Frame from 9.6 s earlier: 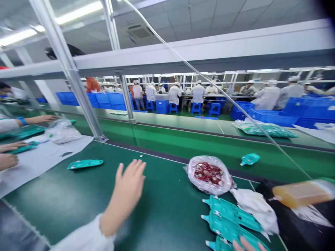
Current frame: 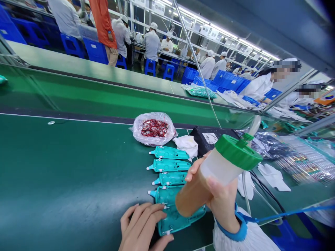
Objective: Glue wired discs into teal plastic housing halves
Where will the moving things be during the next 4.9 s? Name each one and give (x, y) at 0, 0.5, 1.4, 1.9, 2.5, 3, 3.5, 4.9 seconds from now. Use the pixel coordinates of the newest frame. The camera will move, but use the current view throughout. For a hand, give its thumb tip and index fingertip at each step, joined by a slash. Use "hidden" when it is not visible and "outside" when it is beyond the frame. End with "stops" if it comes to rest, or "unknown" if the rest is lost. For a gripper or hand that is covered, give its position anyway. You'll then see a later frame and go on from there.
glue syringe with green cap: (215, 174) (242, 166) (222, 168) (219, 168) (209, 166) (207, 159) (221, 168) (211, 162)
teal plastic housing half: (169, 196) (171, 196) (174, 197) stops
teal plastic housing half: (178, 219) (184, 225) stops
right hand: (204, 175)/(198, 175) (243, 163)/(235, 152) (219, 165)/(216, 154) (215, 163)/(212, 153) (198, 164)/(199, 151) (197, 156)/(197, 151) (201, 169)/(209, 152) (192, 164)/(198, 149)

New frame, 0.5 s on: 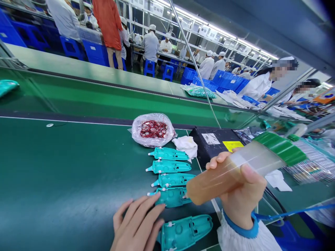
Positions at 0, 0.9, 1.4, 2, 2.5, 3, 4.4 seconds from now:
glue syringe with green cap: (241, 167) (221, 169) (218, 170) (208, 167) (206, 160) (219, 170) (209, 163)
teal plastic housing half: (169, 199) (173, 199) (172, 200) (174, 201) stops
right hand: (242, 164)/(234, 153) (218, 166)/(215, 155) (213, 165)/(211, 154) (196, 166)/(198, 152) (195, 157)/(196, 153) (199, 171)/(207, 154) (190, 166)/(197, 150)

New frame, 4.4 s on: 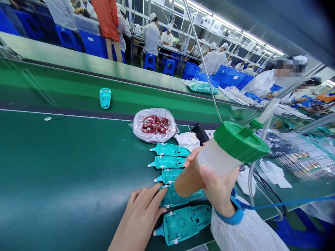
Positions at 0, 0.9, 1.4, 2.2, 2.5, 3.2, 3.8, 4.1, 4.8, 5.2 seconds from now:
glue syringe with green cap: (217, 160) (221, 166) (245, 152) (242, 150) (242, 150) (245, 151) (223, 149) (223, 149) (220, 149) (219, 148)
teal plastic housing half: (105, 98) (105, 98) (105, 98) (143, 99) (123, 114) (113, 165) stops
left hand: (164, 205)/(169, 189) (163, 205)/(169, 191) (153, 198)/(160, 185) (144, 104)/(143, 99) (120, 111)/(113, 115) unknown
right hand: (196, 163)/(203, 146) (202, 170)/(195, 168) (252, 142)/(238, 137) (259, 139)/(241, 137) (258, 140)/(239, 139) (252, 142)/(239, 139) (218, 144)/(215, 140) (219, 144)/(213, 142) (214, 143)/(207, 144) (210, 142)/(205, 144)

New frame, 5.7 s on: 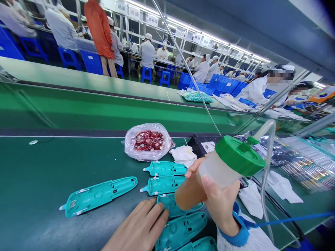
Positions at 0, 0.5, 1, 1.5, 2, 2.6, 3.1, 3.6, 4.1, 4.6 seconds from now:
glue syringe with green cap: (216, 173) (212, 175) (213, 176) (207, 172) (210, 169) (219, 170) (219, 156) (205, 159) stops
left hand: (157, 222)/(169, 215) (151, 220)/(168, 216) (154, 218)/(167, 218) (150, 221)/(168, 216) (153, 219)/(167, 215) (161, 217)/(169, 215) (148, 196)/(159, 193) (143, 199)/(161, 198) (146, 201)/(161, 196) (146, 200)/(160, 199)
right hand: (199, 173)/(201, 167) (193, 175)/(197, 167) (194, 178)/(203, 158) (195, 171)/(199, 157) (198, 168)/(197, 159) (205, 169)/(210, 154) (218, 148)/(216, 143) (199, 154)/(198, 150) (196, 155)/(194, 156) (188, 159)/(187, 161)

